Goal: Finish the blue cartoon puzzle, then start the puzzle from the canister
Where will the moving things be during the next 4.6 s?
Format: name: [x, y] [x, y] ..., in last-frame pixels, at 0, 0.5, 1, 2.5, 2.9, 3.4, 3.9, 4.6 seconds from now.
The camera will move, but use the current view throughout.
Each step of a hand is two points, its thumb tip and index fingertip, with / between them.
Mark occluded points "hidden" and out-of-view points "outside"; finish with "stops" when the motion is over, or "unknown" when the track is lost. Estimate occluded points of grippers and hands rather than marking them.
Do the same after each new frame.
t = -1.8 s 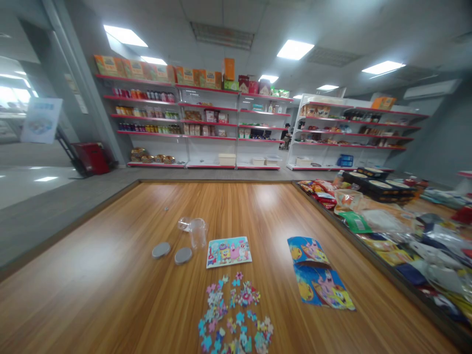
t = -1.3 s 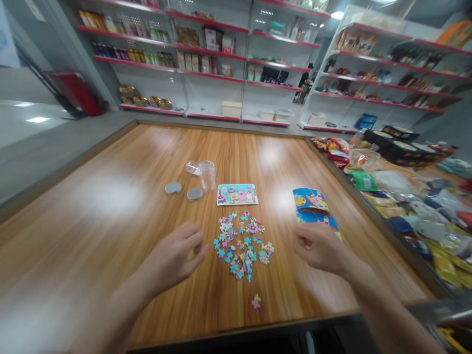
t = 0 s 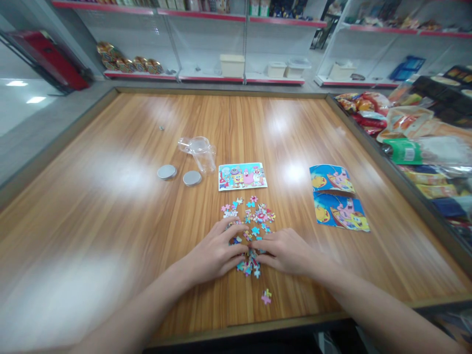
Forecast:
left hand: [242, 255]/[248, 253] [240, 255]/[248, 254] [242, 256]/[244, 256] [239, 251]/[241, 252] [238, 248]/[244, 247] [236, 266]/[239, 257] [234, 265]/[239, 260] [232, 258]/[234, 258]
right hand: [258, 257]/[256, 252] [260, 253]/[261, 255] [258, 253]/[259, 251] [257, 250]/[255, 246] [257, 245]/[254, 245] [256, 253]/[255, 252] [262, 245]/[261, 247] [274, 257]/[274, 253]

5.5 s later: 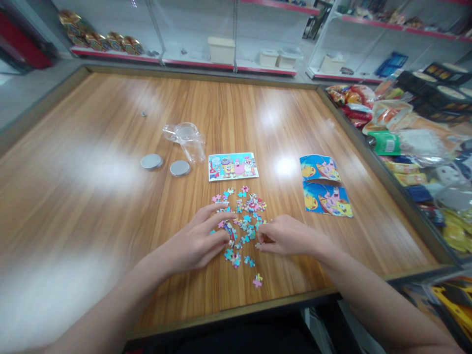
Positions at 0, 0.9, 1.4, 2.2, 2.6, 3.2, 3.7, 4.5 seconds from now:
left hand: [223, 241]/[230, 241] [206, 213]/[204, 214] [235, 263]/[253, 245] [235, 269]/[253, 254] [233, 266]/[250, 253] [232, 269]/[253, 259] [227, 249]/[244, 241] [230, 257]/[232, 251]
right hand: [262, 246]/[264, 245] [276, 227]/[275, 220] [279, 215]/[278, 215] [259, 227]/[254, 219] [267, 211]/[267, 206] [269, 209]/[268, 202] [261, 229]/[262, 226] [257, 233]/[261, 233]

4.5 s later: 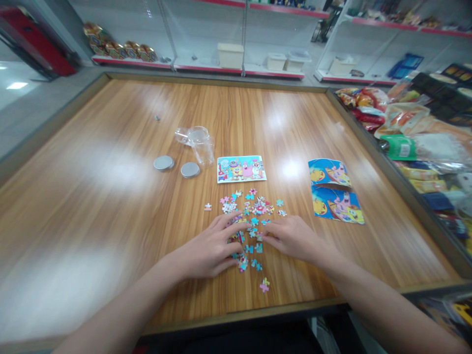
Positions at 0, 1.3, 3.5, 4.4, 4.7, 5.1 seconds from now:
left hand: [238, 260]/[239, 254] [239, 258]/[240, 255] [238, 256]/[244, 253] [238, 253]/[246, 247] [233, 236]/[244, 226] [225, 240]/[236, 218]
right hand: [264, 237]/[268, 237] [249, 268]/[246, 266] unknown

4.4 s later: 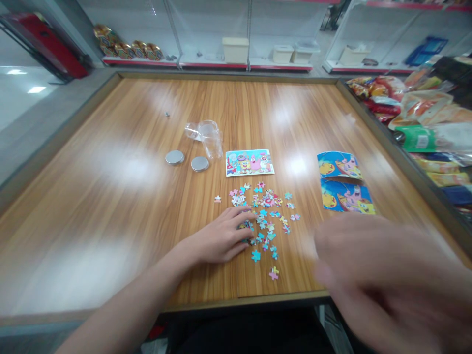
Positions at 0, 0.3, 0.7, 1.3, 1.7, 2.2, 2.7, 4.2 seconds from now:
pile of colorful jigsaw pieces: [260, 218] [258, 218] [256, 220] [256, 219] [254, 220] [253, 221] [254, 221] [252, 237]
left hand: [247, 242]/[255, 237] [242, 227]/[253, 217] [235, 231]/[245, 209] [231, 230]/[244, 207] [234, 232]/[245, 205] [237, 232]/[246, 208] [236, 224]/[241, 211] [241, 227]/[250, 214]

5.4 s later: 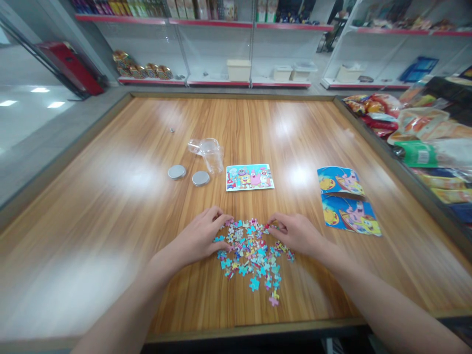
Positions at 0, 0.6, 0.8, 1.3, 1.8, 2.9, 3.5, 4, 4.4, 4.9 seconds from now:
left hand: [232, 247]/[234, 221] [233, 242]/[232, 235] [232, 240]/[229, 236] [228, 239]/[232, 236] [236, 242]/[235, 244] [240, 235]/[245, 227] [239, 237]/[244, 228] stops
right hand: [271, 229]/[270, 226] [271, 229]/[268, 228] [271, 229]/[268, 230] [271, 230]/[268, 230] [263, 239]/[259, 239] [272, 217]/[265, 207] [268, 224]/[260, 209] [273, 221]/[268, 216] [279, 246]/[282, 239] [277, 246]/[274, 244]

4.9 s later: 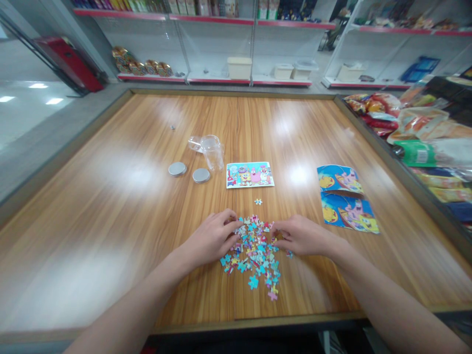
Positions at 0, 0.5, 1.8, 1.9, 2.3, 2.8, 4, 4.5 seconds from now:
right hand: [276, 243]/[274, 240] [291, 229]/[287, 230] [287, 246]/[286, 247] [287, 246]/[286, 248] [288, 247]/[285, 244] [288, 247]/[285, 247] [284, 244]/[283, 244] [282, 241]/[283, 241]

